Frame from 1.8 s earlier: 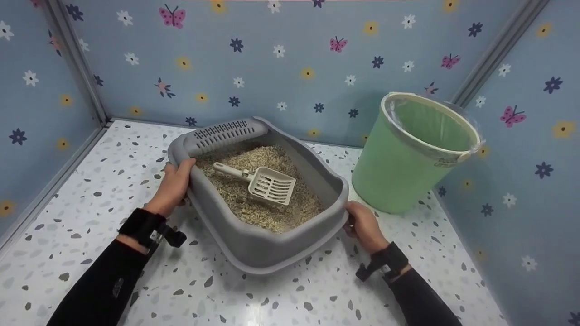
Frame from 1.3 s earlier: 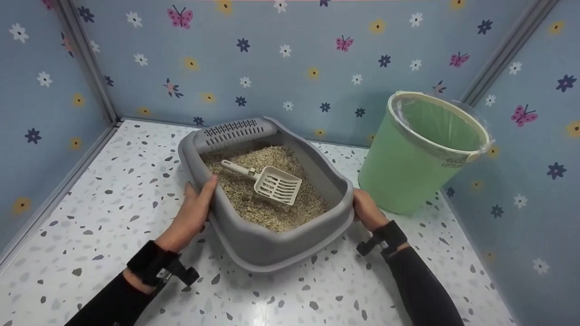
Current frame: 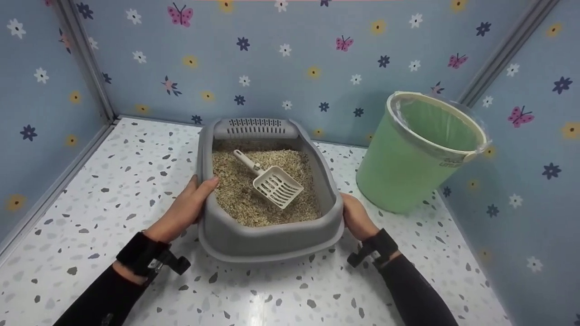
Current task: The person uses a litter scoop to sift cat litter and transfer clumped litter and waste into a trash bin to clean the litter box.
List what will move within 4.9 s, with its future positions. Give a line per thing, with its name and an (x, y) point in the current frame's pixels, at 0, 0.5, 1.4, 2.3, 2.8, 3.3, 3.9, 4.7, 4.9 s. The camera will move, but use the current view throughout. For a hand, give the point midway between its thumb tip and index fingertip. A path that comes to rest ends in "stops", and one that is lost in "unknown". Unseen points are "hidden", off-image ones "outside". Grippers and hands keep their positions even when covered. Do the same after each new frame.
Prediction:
beige slotted litter scoop: (274, 185) (274, 185) (274, 185) (275, 193) (271, 195) (264, 170) (256, 151) (266, 152) (273, 152)
right hand: (326, 194) (326, 203) (277, 145) (254, 175) (264, 169) (276, 145) (271, 144) (277, 150) (286, 158)

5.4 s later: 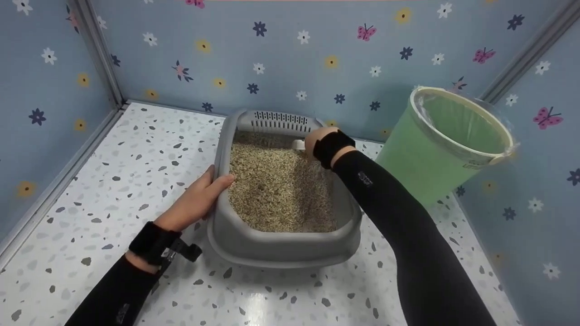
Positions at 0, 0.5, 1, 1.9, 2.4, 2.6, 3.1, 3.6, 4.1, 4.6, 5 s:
beige slotted litter scoop: (300, 145) (310, 151) (309, 162) (290, 143) (305, 154) (306, 159) (308, 169) (319, 169) (330, 170) (329, 171) (314, 179)
right hand: (311, 149) (327, 148) (325, 158) (306, 151) (317, 150) (321, 152) (315, 154) (301, 149) (313, 138) (327, 145) (322, 159)

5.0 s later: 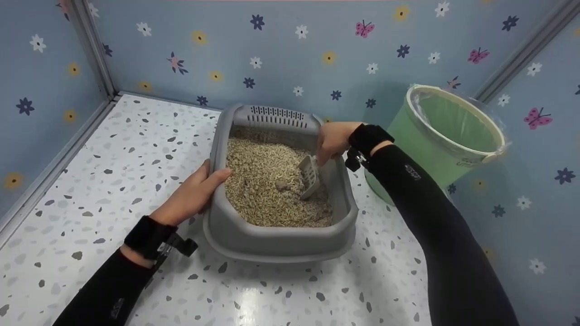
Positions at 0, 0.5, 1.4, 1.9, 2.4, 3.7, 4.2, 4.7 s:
beige slotted litter scoop: (310, 175) (309, 180) (260, 198) (249, 197) (247, 177) (259, 145) (268, 136) (274, 132)
right hand: (319, 155) (316, 155) (273, 192) (265, 195) (266, 180) (281, 155) (285, 152) (288, 149)

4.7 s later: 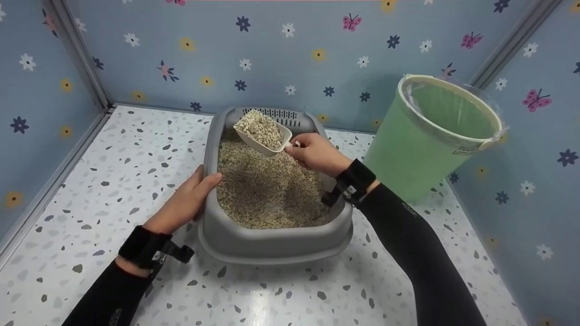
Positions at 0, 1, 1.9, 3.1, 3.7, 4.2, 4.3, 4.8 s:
beige slotted litter scoop: (265, 133) (269, 128) (271, 118) (270, 122) (284, 149) (290, 153) stops
right hand: (280, 150) (284, 146) (285, 138) (289, 140) (308, 142) (314, 144) stops

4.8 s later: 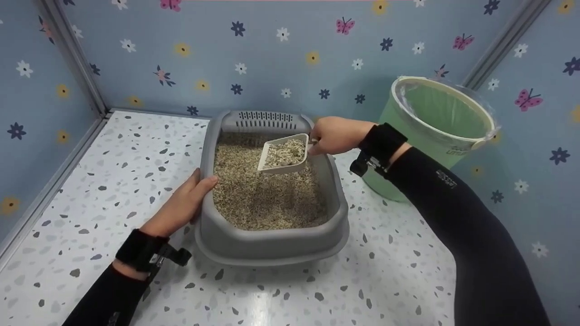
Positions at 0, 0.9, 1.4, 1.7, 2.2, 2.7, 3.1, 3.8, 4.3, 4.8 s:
beige slotted litter scoop: (285, 154) (274, 122) (277, 117) (276, 130) (287, 166) (287, 168) (277, 160) (282, 127) (280, 146) (288, 142)
right hand: (310, 146) (291, 138) (293, 133) (296, 135) (308, 156) (308, 158) (300, 157) (296, 142) (298, 150) (310, 146)

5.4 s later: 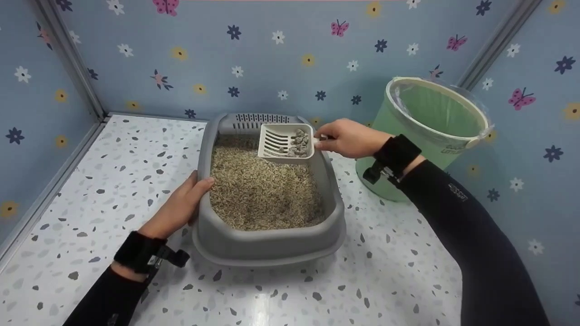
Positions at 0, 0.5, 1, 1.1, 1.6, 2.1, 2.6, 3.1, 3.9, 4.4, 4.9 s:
beige slotted litter scoop: (288, 142) (330, 104) (401, 85) (412, 85) (435, 99) (430, 105) (426, 96) (367, 99) (305, 179) (309, 187) (313, 195)
right hand: (308, 142) (350, 115) (412, 102) (422, 103) (449, 116) (457, 115) (456, 105) (391, 108) (317, 150) (299, 167) (306, 173)

